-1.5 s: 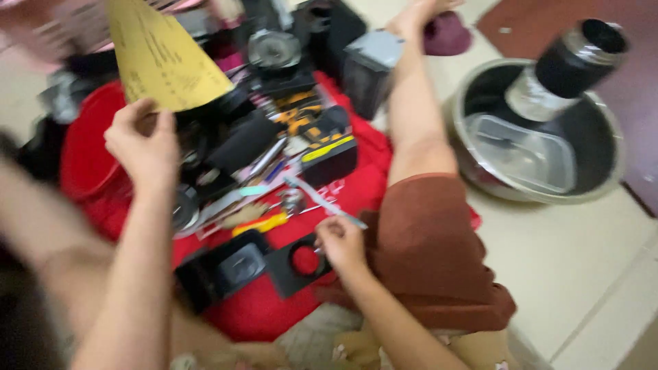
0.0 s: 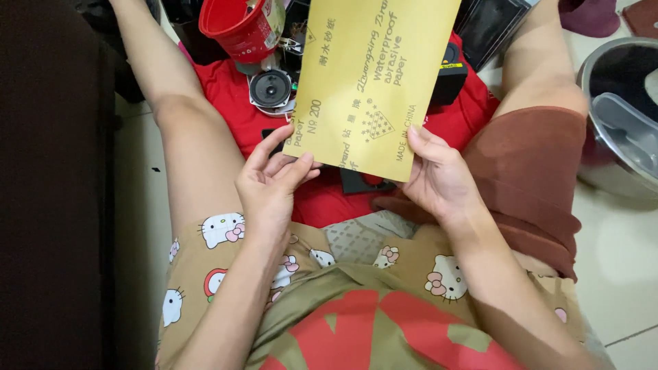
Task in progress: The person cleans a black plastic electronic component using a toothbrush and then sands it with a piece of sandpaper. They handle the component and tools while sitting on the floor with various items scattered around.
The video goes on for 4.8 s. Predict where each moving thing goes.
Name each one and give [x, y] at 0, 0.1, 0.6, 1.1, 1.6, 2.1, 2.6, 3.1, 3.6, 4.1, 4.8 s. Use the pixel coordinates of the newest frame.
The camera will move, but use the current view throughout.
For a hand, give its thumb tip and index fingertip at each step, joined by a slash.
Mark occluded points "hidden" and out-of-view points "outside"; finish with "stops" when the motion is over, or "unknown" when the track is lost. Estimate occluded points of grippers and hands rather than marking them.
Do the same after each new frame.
large yellow-backed sandpaper sheet: [370, 77] [373, 76] [379, 99] [380, 115] [345, 129] [349, 126] [343, 154] [342, 164] [346, 148] [350, 122] [361, 108]
left hand: [309, 158]/[288, 129] [312, 160]/[292, 130] [315, 168]/[298, 140] [314, 166]/[315, 164] [311, 164]/[316, 165] [302, 160]/[318, 152] [325, 175]/[318, 176] [333, 180]/[316, 183] [331, 179]/[313, 183] [332, 172]/[312, 179] [300, 162]/[308, 152]
right hand: [412, 125]/[394, 120] [415, 126]/[396, 121] [403, 140]/[389, 138] [384, 156]/[384, 162] [363, 185]/[357, 179] [356, 196]/[351, 180] [347, 219]/[342, 208] [353, 230]/[350, 219] [353, 230]/[355, 225] [375, 188]/[377, 189] [355, 173]/[358, 139]

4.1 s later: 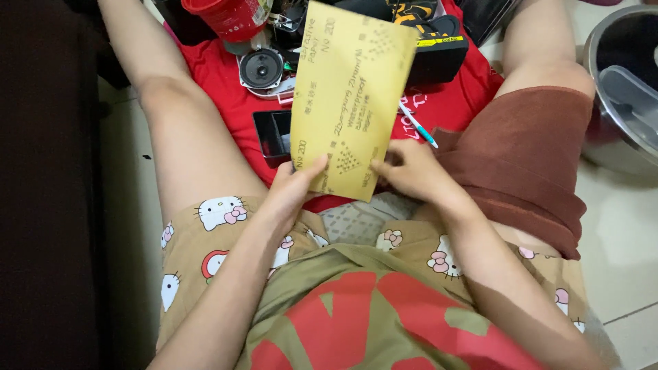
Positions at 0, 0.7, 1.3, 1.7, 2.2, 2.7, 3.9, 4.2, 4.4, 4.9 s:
large yellow-backed sandpaper sheet: [347, 101] [358, 82] [390, 54] [350, 111] [343, 122] [340, 121] [274, 170] [288, 174] [278, 178] [279, 179]
left hand: [329, 153]/[309, 161] [296, 141]/[304, 131] [278, 122]/[287, 106] [280, 121]/[270, 125] [268, 119]/[263, 129] [261, 99]/[281, 123] [335, 120]/[340, 88] [355, 117]/[345, 123] [355, 130]/[345, 139] [355, 127]/[343, 136]
right hand: [373, 169]/[375, 170] [352, 151]/[355, 114] [425, 114]/[437, 92] [414, 142]/[420, 106] [406, 140]/[421, 89] [384, 147]/[390, 125] [362, 136]/[358, 136] [373, 137]/[366, 136] [360, 143]/[358, 136] [361, 133]/[362, 137]

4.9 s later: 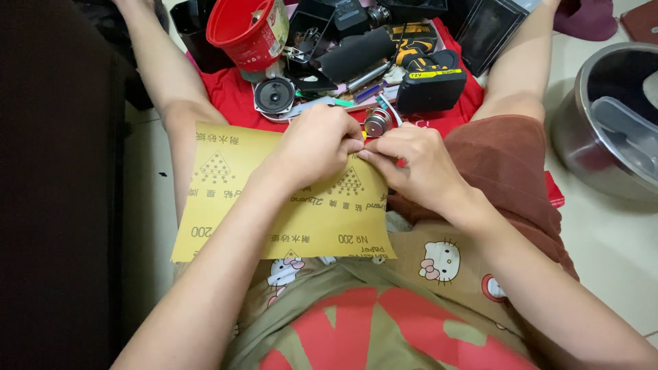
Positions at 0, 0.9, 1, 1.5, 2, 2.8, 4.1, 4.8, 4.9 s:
large yellow-backed sandpaper sheet: [288, 193] [292, 196] [290, 194] [300, 193] [301, 198] [298, 184] [359, 64] [340, 87] [331, 93]
left hand: [360, 145]/[349, 154] [359, 140]/[353, 151] [356, 138]/[350, 148] [361, 145]/[346, 153] [360, 137]/[351, 149] [361, 130]/[356, 138] [365, 116]/[346, 121] [346, 114]/[345, 118] [351, 120]/[331, 119]
right hand: [365, 151]/[367, 154] [363, 147]/[365, 154] [363, 146]/[364, 153] [366, 161]/[364, 160] [362, 151]/[366, 158] [367, 155]/[372, 150] [373, 141]/[390, 122] [385, 139]/[391, 147] [379, 137]/[381, 146]

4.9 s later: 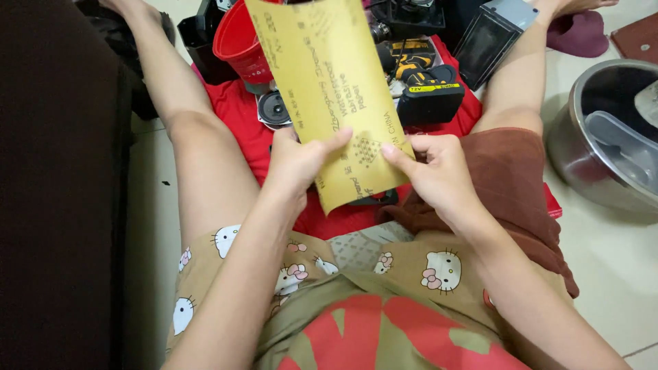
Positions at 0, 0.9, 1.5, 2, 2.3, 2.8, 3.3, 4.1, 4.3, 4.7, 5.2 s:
large yellow-backed sandpaper sheet: [331, 103] [239, 118] [254, 111] [296, 56] [306, 4] [338, 20] stops
small torn sandpaper piece: hidden [460, 166] [455, 160] [439, 168] [438, 171] [449, 149] [345, 154] [317, 176] [310, 175] [342, 155] [343, 151]
black plastic box housing: [317, 157] [317, 157] [317, 157] [317, 157] [317, 157] [317, 157] [317, 157] [298, 169] [305, 169] [303, 158] [303, 158]
left hand: [350, 128]/[331, 128] [249, 155]/[236, 151] [272, 144]/[241, 139] [294, 81]/[269, 71] [315, 37]/[285, 27] [417, 145]/[399, 128] [329, 165]/[346, 181] [296, 200]/[270, 148] [309, 202]/[286, 149] [329, 158]/[328, 156] [328, 162]/[327, 157]
right hand: [378, 145]/[379, 153] [470, 147]/[442, 144] [440, 144]/[431, 140] [422, 161]/[420, 153] [428, 161]/[426, 153] [462, 125]/[456, 124] [343, 203]/[326, 172] [314, 180]/[301, 170] [314, 174]/[312, 158] [348, 152]/[342, 138] [351, 150]/[347, 133]

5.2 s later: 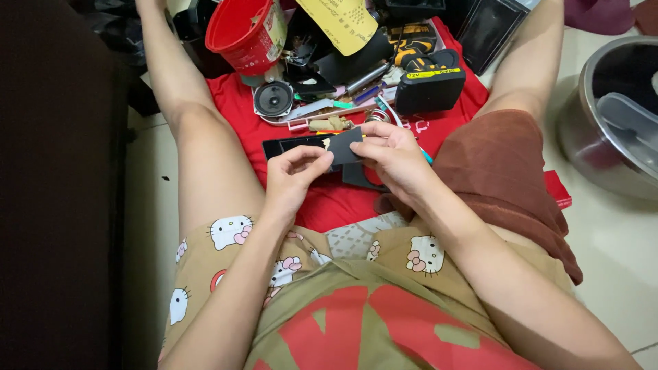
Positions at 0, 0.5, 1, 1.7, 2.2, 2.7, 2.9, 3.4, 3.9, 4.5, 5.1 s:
small torn sandpaper piece: [344, 146] [345, 154] [348, 146] [311, 189] [316, 188] [310, 189] [310, 189] [311, 190] stops
black plastic box housing: [293, 150] [293, 150] [293, 150] [307, 174] [304, 175] [300, 177] [302, 178] [304, 177] [306, 176] stops
left hand: [329, 157]/[329, 153] [331, 163]/[329, 157] [307, 158]/[306, 153] [313, 206]/[290, 148] [315, 203]/[290, 152] [312, 204]/[289, 153] [313, 204]/[291, 154] [313, 205]/[292, 154] [313, 204]/[296, 153] [320, 207]/[300, 152] [323, 207]/[303, 155]
right hand: [351, 145]/[348, 128] [336, 168]/[346, 123] [351, 144]/[352, 131] [318, 188]/[308, 192] [324, 183]/[314, 187] [318, 187]/[309, 192] [320, 184]/[311, 190] [318, 185]/[307, 192] [323, 186]/[309, 189] [323, 187]/[311, 192] [325, 186]/[316, 193]

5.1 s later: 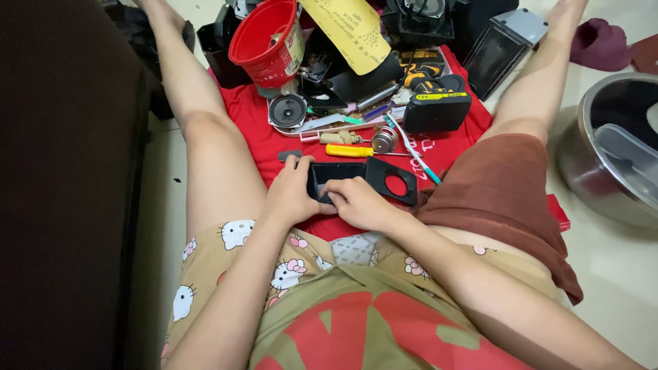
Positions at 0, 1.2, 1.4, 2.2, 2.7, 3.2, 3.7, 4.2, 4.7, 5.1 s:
black plastic plate with round hole: [392, 182] [392, 182] [392, 182] [392, 182] [392, 182] [392, 182] [392, 182] [405, 178] [396, 178] [396, 177]
right hand: [334, 193]/[324, 200] [331, 195]/[325, 199] [334, 195]/[327, 197] [331, 184]/[326, 181] [333, 181]/[331, 177] [332, 187]/[329, 185] [340, 185]/[333, 180] [341, 185]/[340, 182] [346, 188]/[343, 192] [351, 191]/[347, 194]

